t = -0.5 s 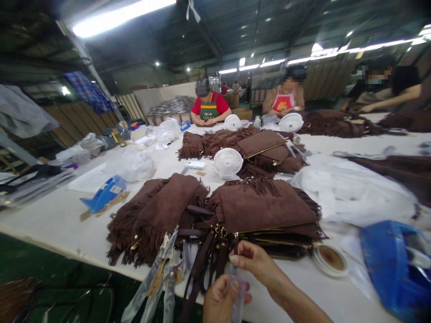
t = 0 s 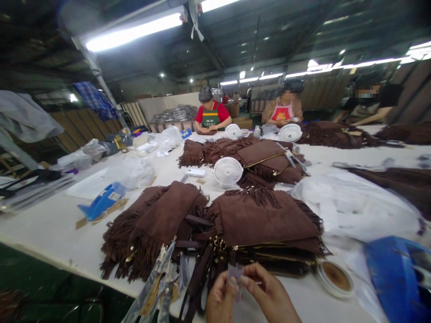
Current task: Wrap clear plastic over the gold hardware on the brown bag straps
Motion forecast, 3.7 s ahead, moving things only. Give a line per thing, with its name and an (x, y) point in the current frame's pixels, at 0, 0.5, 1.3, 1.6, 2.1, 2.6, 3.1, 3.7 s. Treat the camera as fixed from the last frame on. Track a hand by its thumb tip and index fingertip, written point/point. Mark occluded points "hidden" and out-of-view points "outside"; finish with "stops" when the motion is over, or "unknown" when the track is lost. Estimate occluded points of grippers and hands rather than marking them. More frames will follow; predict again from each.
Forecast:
clear plastic sleeve: (236, 285) (233, 274) (234, 266) (240, 266) (242, 268) (243, 270) (243, 271) (237, 274)
brown bag strap with gold hardware: (234, 271) (234, 265) (234, 259) (240, 260) (242, 262) (243, 264) (243, 265) (237, 267)
left hand: (233, 278)/(238, 273) (227, 266)/(231, 258) (230, 256)/(232, 250) (238, 252)/(241, 256) (236, 250)/(241, 258) (240, 250)/(241, 253) (237, 250)/(235, 255) (236, 253)/(235, 260)
right hand: (243, 277)/(242, 280) (242, 262)/(241, 269) (242, 253)/(241, 261) (245, 255)/(244, 260) (245, 254)/(244, 262) (248, 255)/(247, 261) (245, 256)/(245, 261) (241, 263)/(235, 264)

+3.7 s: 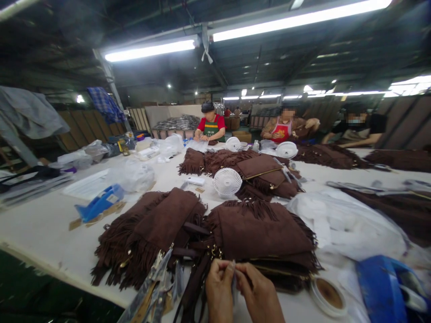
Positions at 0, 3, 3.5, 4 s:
piece of clear tape: hidden outside outside (251, 288)
right hand: (238, 272)/(233, 274) outside unknown

